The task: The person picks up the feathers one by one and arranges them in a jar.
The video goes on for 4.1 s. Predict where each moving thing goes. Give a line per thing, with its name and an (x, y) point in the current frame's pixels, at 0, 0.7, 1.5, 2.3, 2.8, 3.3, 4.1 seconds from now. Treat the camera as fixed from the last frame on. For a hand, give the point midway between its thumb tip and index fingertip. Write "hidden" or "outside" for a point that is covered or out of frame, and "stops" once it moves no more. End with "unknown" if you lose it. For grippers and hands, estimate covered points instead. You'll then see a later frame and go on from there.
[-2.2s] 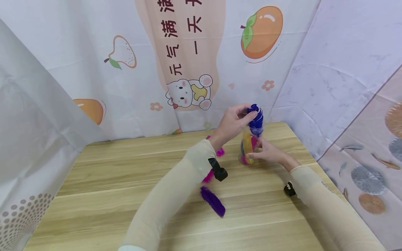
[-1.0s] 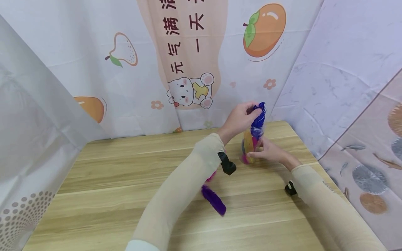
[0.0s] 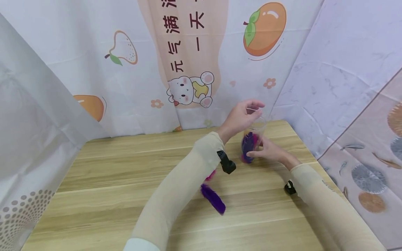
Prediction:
left hand: (264, 109) (262, 118) (221, 136) (214, 141) (213, 142) (211, 145) (212, 146)

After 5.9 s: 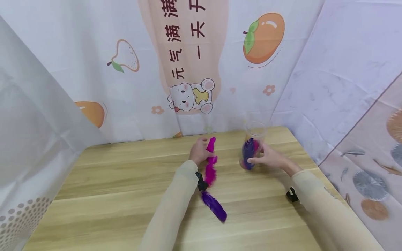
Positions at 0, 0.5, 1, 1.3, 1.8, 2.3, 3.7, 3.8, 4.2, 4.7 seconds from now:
left hand: (209, 148) (213, 152) (212, 153) (213, 153) (218, 152) (219, 152) (217, 145) (217, 144) (215, 142) (215, 141)

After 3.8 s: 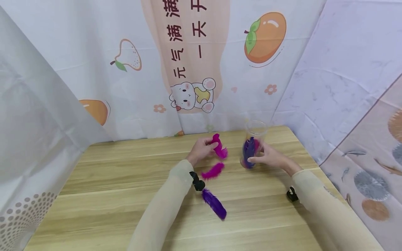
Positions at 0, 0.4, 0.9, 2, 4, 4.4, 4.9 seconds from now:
magenta feather: (219, 146) (216, 146) (216, 146) (225, 148) (261, 148) (262, 137) (261, 124)
left hand: (217, 143) (216, 141) (216, 139) (224, 139) (261, 134) (262, 125) (258, 113)

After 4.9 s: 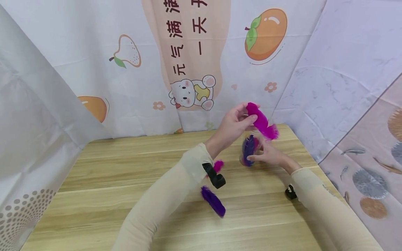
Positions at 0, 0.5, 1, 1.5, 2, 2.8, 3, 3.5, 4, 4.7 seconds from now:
magenta feather: (261, 122) (259, 116) (256, 111) (253, 112) (251, 116) (256, 125) (256, 128) (256, 131) (256, 132) (248, 148)
left hand: (259, 111) (256, 107) (251, 102) (250, 103) (252, 106) (262, 115) (262, 116) (261, 119) stops

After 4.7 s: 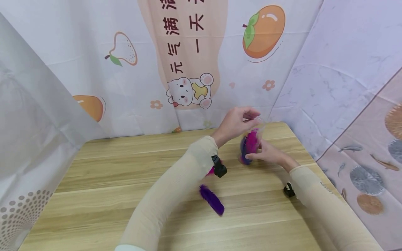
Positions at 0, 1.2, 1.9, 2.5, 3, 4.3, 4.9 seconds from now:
left hand: (260, 119) (253, 129) (221, 181) (209, 196) (208, 198) (205, 202) (205, 203)

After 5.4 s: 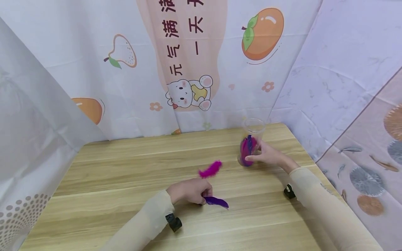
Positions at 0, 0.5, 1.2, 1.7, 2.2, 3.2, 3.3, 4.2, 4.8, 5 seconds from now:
purple feather: (215, 202) (215, 198) (213, 196) (213, 195) (214, 195) (215, 194) (214, 194) (217, 187) stops

